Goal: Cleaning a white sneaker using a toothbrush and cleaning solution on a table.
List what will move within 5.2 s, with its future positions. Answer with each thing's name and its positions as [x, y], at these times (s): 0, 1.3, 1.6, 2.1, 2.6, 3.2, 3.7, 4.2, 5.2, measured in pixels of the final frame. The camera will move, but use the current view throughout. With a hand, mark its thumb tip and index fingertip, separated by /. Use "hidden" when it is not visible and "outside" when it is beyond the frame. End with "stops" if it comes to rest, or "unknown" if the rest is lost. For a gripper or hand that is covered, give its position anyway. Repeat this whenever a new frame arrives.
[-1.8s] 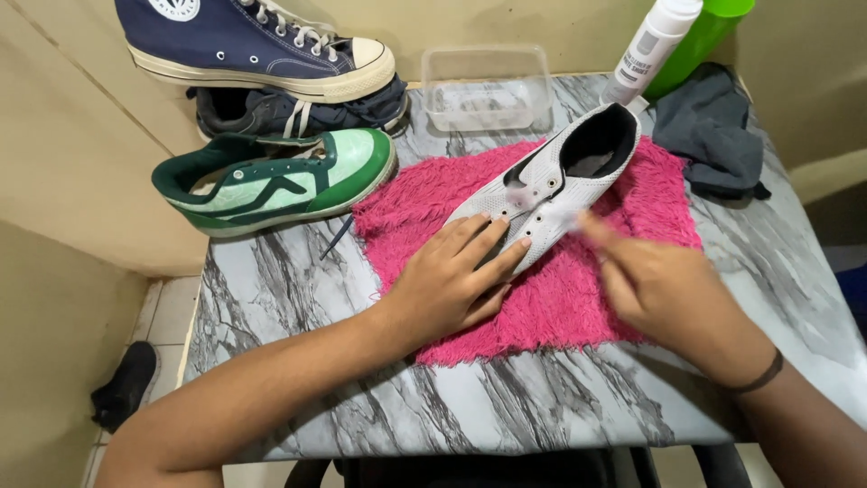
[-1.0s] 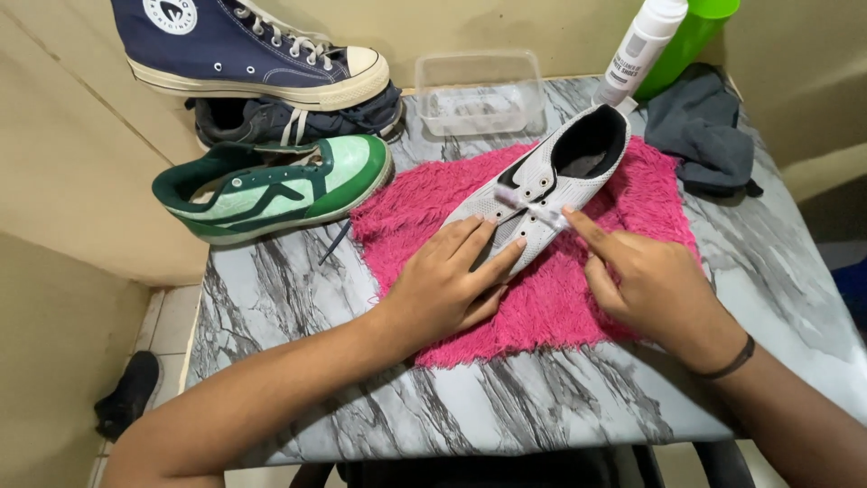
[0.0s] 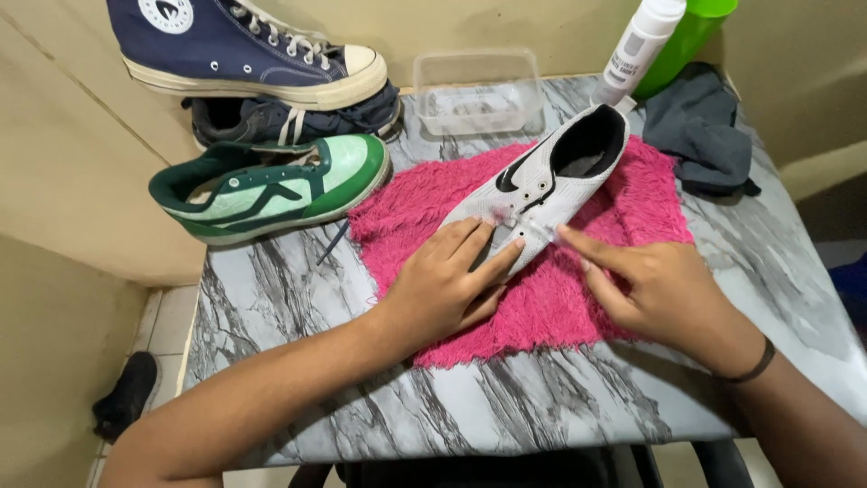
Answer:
clear pink toothbrush: [547, 235] [557, 216] [543, 230] [580, 189] [572, 207] [550, 214] [581, 188] [590, 194] [536, 235]
right hand: [592, 269]/[559, 233] [589, 258]/[557, 213] [581, 273]/[549, 233] [605, 232]/[593, 192] [605, 244]/[582, 206] [585, 251]/[560, 219] [613, 233]/[594, 192] [623, 232]/[605, 194] [575, 269]/[548, 240]

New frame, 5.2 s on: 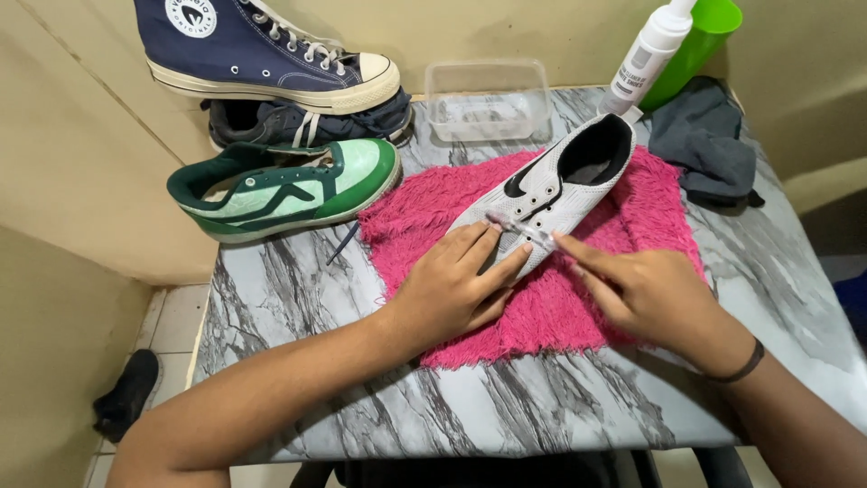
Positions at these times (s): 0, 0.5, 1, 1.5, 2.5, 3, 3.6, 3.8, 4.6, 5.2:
clear pink toothbrush: [545, 240] [557, 214] [650, 219] [629, 229] [636, 184] [631, 199] [609, 215] [599, 219] [617, 217] [621, 217]
left hand: [509, 290]/[526, 249] [509, 288]/[526, 250] [508, 291]/[527, 249] [512, 288]/[507, 226] [512, 294]/[529, 239] stops
right hand: [582, 274]/[556, 245] [586, 259]/[562, 218] [697, 252]/[663, 221] [673, 266]/[640, 236] [668, 218]/[656, 190] [666, 231]/[649, 204] [639, 243]/[622, 210] [627, 252]/[613, 216] [655, 252]/[634, 220] [663, 247]/[639, 224]

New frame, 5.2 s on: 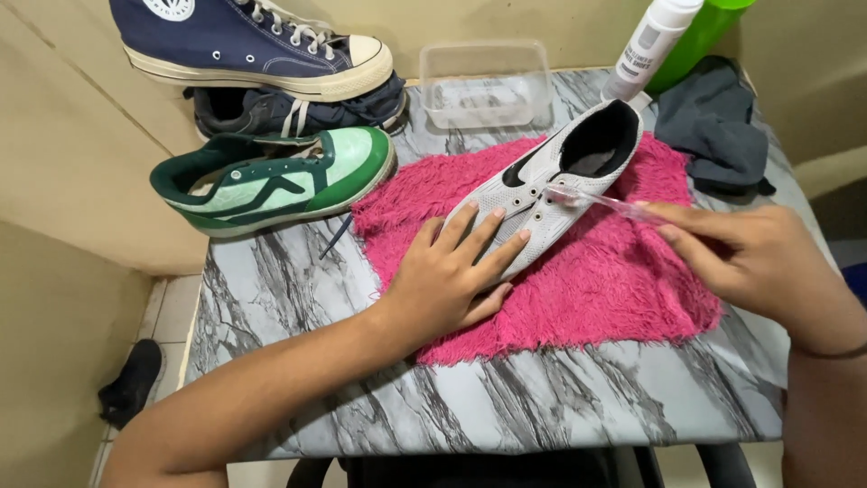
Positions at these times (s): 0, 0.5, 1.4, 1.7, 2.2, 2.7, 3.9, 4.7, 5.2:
clear pink toothbrush: [623, 207] [589, 196] [650, 173] [642, 201] [632, 203] [620, 200] [611, 218] [589, 198] [541, 90]
right hand: [667, 239]/[643, 215] [618, 228]/[606, 187] [675, 197]/[681, 169] [673, 223]/[665, 205] [662, 231]/[658, 210] [657, 238]/[628, 204] [648, 256]/[615, 226] [630, 236]/[602, 199] [556, 101]/[553, 86]

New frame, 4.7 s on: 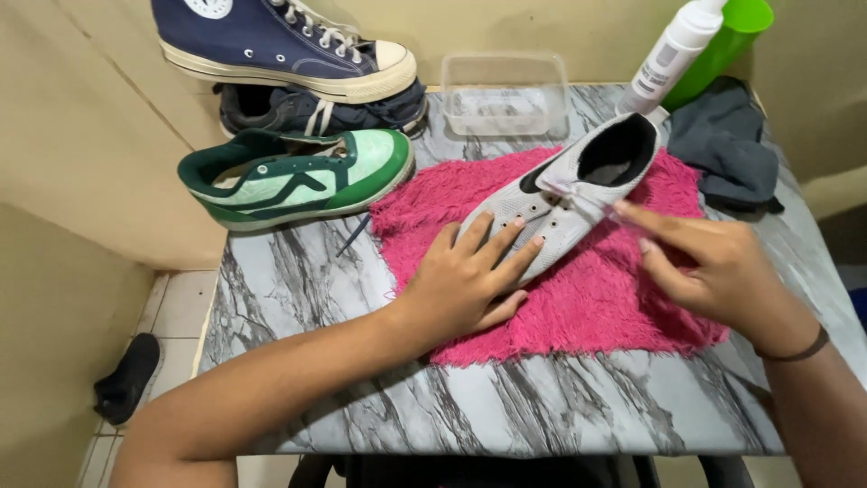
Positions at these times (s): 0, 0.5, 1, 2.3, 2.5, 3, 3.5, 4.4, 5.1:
clear pink toothbrush: [607, 210] [562, 104] [530, 101] [660, 198] [651, 207] [618, 218] [613, 228] [627, 217] [627, 246]
right hand: [646, 248]/[620, 211] [576, 115]/[573, 100] [544, 99]/[543, 99] [709, 218]/[679, 194] [691, 230]/[670, 207] [637, 245]/[639, 231] [625, 263]/[637, 249] [652, 258]/[653, 244] [667, 272]/[660, 259]

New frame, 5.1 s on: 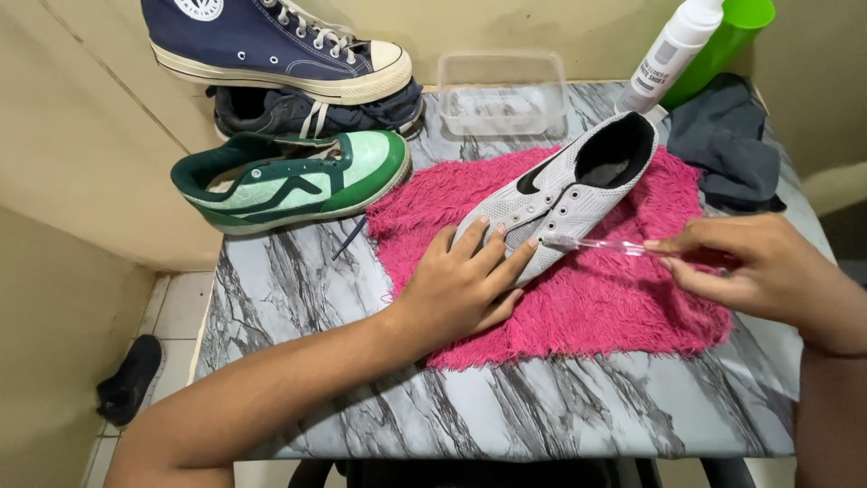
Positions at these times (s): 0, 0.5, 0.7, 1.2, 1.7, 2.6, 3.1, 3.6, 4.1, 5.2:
clear pink toothbrush: [626, 247] [638, 244] [648, 194] [611, 244] [653, 198] [629, 217] [604, 223] [606, 241] [630, 233] [566, 241]
left hand: [521, 296]/[531, 243] [521, 294]/[530, 243] [523, 293]/[526, 241] [521, 293]/[515, 244] [522, 293]/[510, 214] [519, 297]/[539, 244] stops
right hand: [666, 273]/[659, 260] [680, 272]/[662, 256] [683, 227]/[684, 219] [647, 273]/[636, 255] [688, 227]/[688, 214] [660, 252]/[648, 235] [623, 254]/[620, 244] [639, 274]/[630, 257] [660, 271]/[656, 246] [583, 273]/[582, 252]

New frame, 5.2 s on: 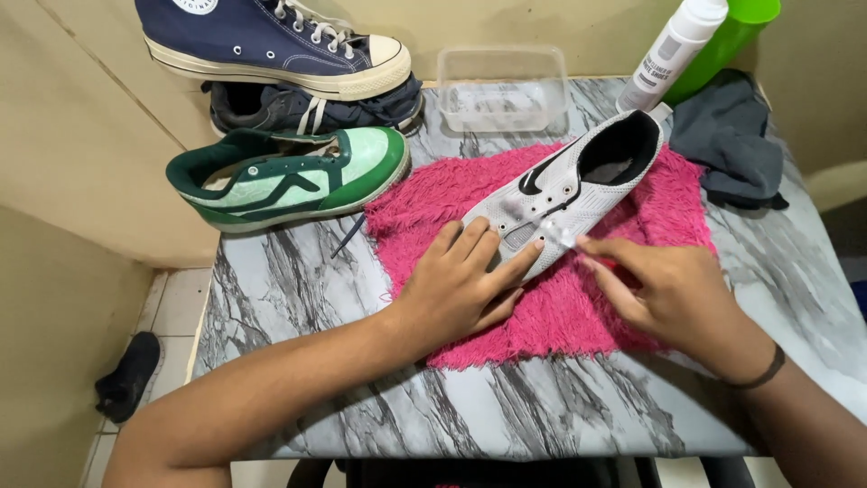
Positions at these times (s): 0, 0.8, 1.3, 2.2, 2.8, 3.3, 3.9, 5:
clear pink toothbrush: [566, 239] [541, 236] [593, 193] [572, 207] [576, 241] [624, 209] [606, 223] [590, 237]
right hand: [584, 271]/[583, 250] [565, 259]/[559, 245] [613, 231]/[608, 214] [592, 236]/[585, 220] [622, 272]/[593, 245] [660, 247]/[638, 207] [648, 260]/[620, 224] [640, 266]/[607, 239]

